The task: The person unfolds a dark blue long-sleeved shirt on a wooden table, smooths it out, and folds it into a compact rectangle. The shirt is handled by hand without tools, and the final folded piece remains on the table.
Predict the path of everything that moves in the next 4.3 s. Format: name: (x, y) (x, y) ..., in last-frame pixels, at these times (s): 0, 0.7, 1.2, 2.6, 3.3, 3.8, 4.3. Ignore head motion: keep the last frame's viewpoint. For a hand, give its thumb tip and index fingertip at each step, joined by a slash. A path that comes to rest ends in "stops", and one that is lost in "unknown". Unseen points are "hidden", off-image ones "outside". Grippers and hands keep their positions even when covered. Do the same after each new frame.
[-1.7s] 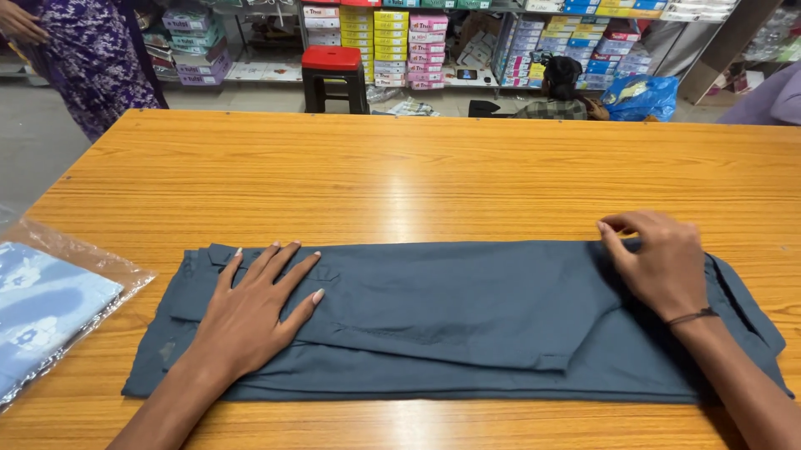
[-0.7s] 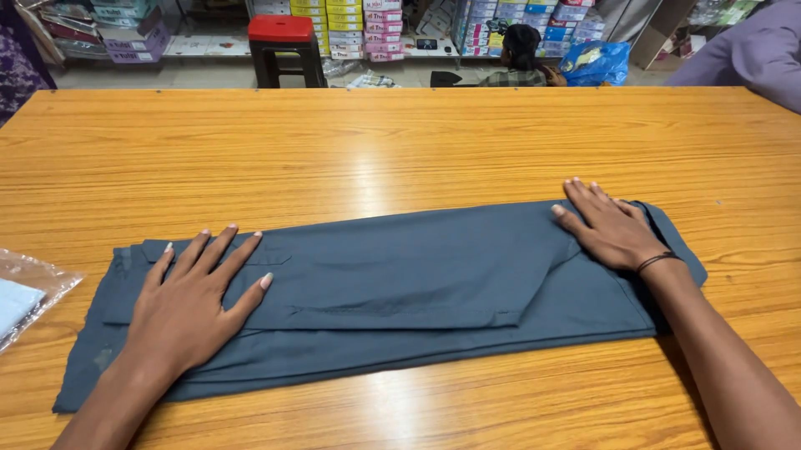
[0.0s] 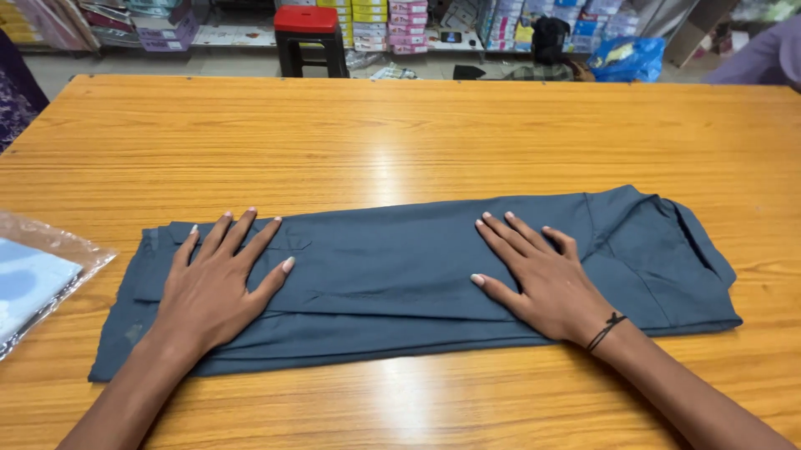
dark blue long-sleeved shirt: (419, 278) (528, 226) (512, 228) (461, 236) stops
left hand: (286, 269)/(274, 221) (319, 298)/(325, 245) (353, 341)/(339, 309) (406, 424)/(438, 415) (412, 418)/(431, 393) (227, 305)/(349, 241) (414, 429)/(429, 396)
right hand: (479, 281)/(482, 223) (582, 220)/(599, 174) (535, 230)/(538, 204) (497, 282)/(481, 240) stops

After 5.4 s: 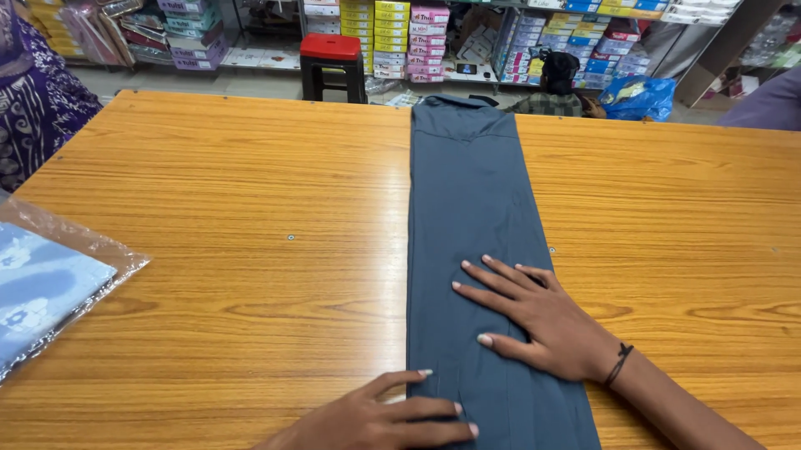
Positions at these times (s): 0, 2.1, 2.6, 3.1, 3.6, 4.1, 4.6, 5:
dark blue long-sleeved shirt: (478, 262) (478, 262) (478, 262) (478, 262) (478, 262) (478, 262) (478, 262) (512, 265)
right hand: (484, 341)/(460, 284) (409, 166)/(404, 132) (396, 147)/(391, 112) (493, 307)/(472, 253) (493, 307)/(479, 256) (499, 301)/(488, 255) (501, 296)/(492, 249) (531, 257)/(539, 222)

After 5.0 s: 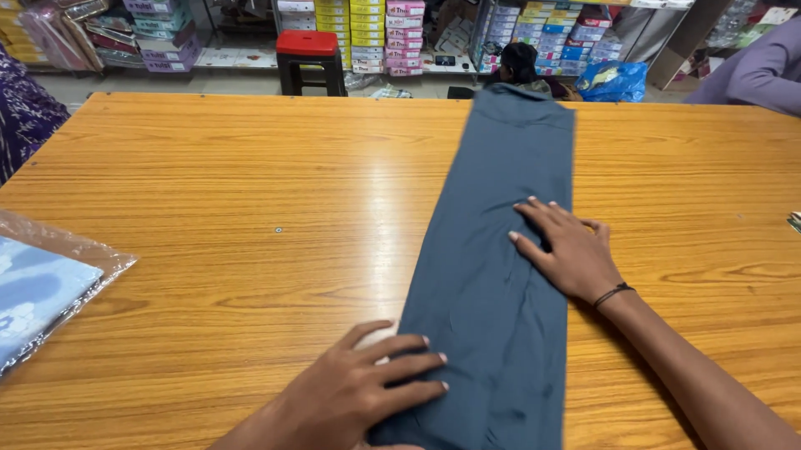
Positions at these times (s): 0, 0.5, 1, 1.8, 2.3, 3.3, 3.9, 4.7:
dark blue long-sleeved shirt: (497, 250) (500, 245) (480, 244) (436, 243) (450, 248) (456, 252) (452, 254) (447, 278)
left hand: (415, 433)/(438, 386) (337, 290)/(305, 277) (382, 363)/(379, 272) (269, 297)/(272, 250) (240, 249)/(197, 226) (225, 258)/(182, 240) (222, 256)/(178, 217) (234, 196)/(219, 149)
right hand: (515, 242)/(521, 207) (507, 247)/(523, 244) (478, 303)/(462, 259) (552, 234)/(545, 202) (534, 240)/(529, 207) (478, 319)/(461, 281) (476, 321)/(461, 285) (467, 339)/(451, 303)

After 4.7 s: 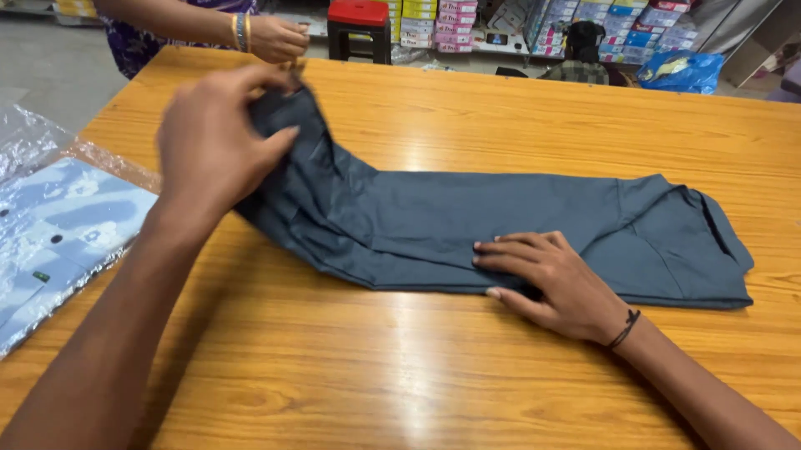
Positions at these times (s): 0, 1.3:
dark blue long-sleeved shirt: (482, 231) (554, 233)
left hand: (296, 133)/(288, 87) (416, 236)/(411, 192)
right hand: (494, 293)/(482, 260) (518, 251)/(520, 207)

